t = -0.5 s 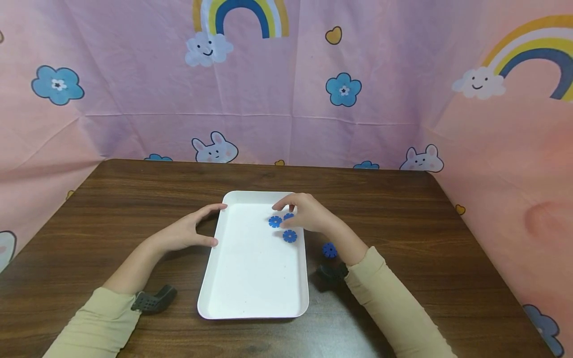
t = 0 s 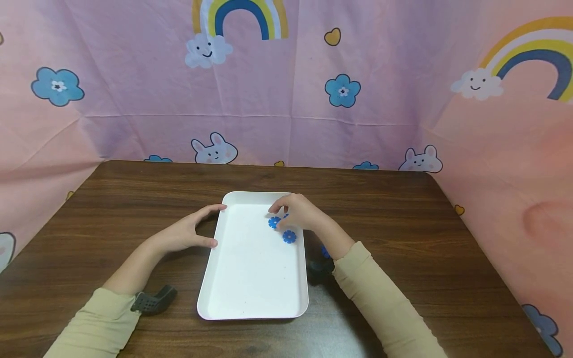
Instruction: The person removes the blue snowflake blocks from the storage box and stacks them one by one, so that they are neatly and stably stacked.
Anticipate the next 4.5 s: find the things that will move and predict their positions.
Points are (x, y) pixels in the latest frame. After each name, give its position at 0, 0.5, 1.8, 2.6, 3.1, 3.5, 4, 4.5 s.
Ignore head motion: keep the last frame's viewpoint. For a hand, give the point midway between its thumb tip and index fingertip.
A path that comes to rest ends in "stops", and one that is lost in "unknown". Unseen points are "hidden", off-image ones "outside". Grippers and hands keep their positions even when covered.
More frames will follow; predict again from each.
blue snowflake block: (274, 222) (274, 223) (278, 213) (299, 220) (315, 230) (323, 238) (328, 243) (331, 248)
right hand: (264, 220) (263, 224) (266, 215) (288, 220) (304, 231) (311, 239) (316, 245) (320, 249)

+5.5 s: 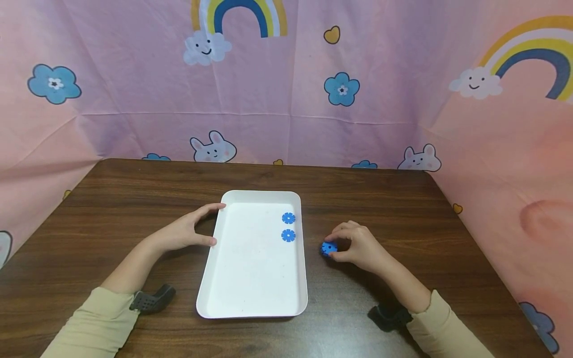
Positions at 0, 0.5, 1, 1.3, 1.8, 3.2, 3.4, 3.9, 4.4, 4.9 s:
right hand: (317, 249) (317, 249) (317, 249) (317, 249) (318, 249) (283, 227) (281, 228) (278, 234) (275, 236) (274, 237)

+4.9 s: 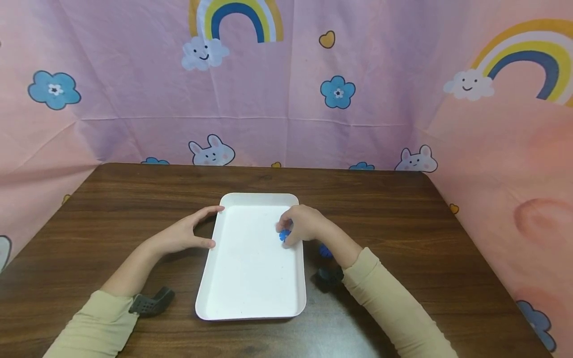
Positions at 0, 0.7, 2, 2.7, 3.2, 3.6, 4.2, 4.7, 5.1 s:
blue snowflake block: (285, 236) (283, 236) (290, 223) (314, 231) (327, 238) (329, 241) stops
right hand: (272, 239) (273, 236) (284, 219) (309, 226) (321, 232) (324, 236) stops

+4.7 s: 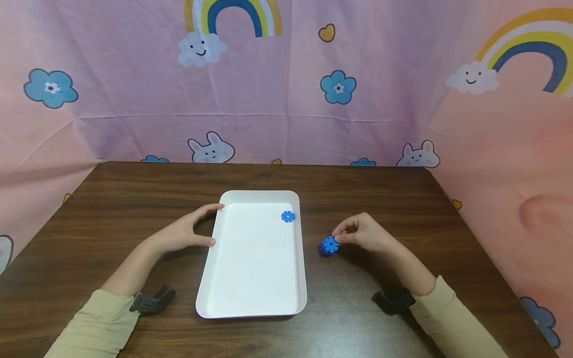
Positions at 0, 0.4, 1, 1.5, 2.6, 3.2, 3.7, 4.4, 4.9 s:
right hand: (325, 238) (324, 237) (323, 238) (323, 238) (323, 236) (307, 213) (286, 210) (277, 215) (276, 218)

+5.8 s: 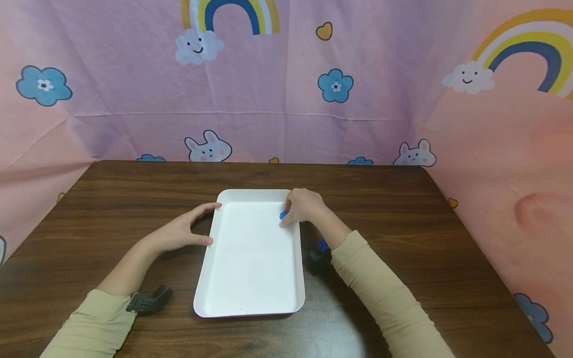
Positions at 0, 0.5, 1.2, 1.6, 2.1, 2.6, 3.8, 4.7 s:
blue snowflake block: (284, 215) (283, 215) (284, 214) (284, 211) (287, 205) (296, 199) (324, 224) (328, 241)
right hand: (275, 219) (276, 219) (276, 219) (275, 215) (279, 207) (288, 200) (315, 227) (320, 244)

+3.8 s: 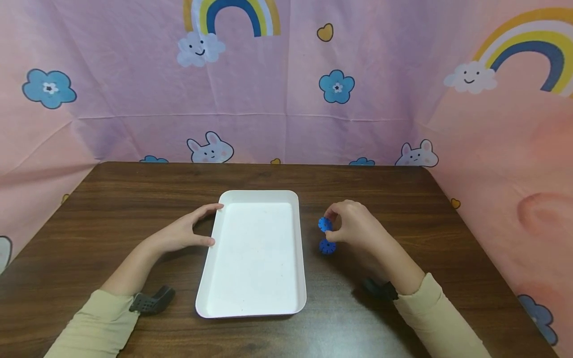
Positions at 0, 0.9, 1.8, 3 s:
blue snowflake block: (325, 225) (329, 242) stops
right hand: (316, 227) (321, 245) stops

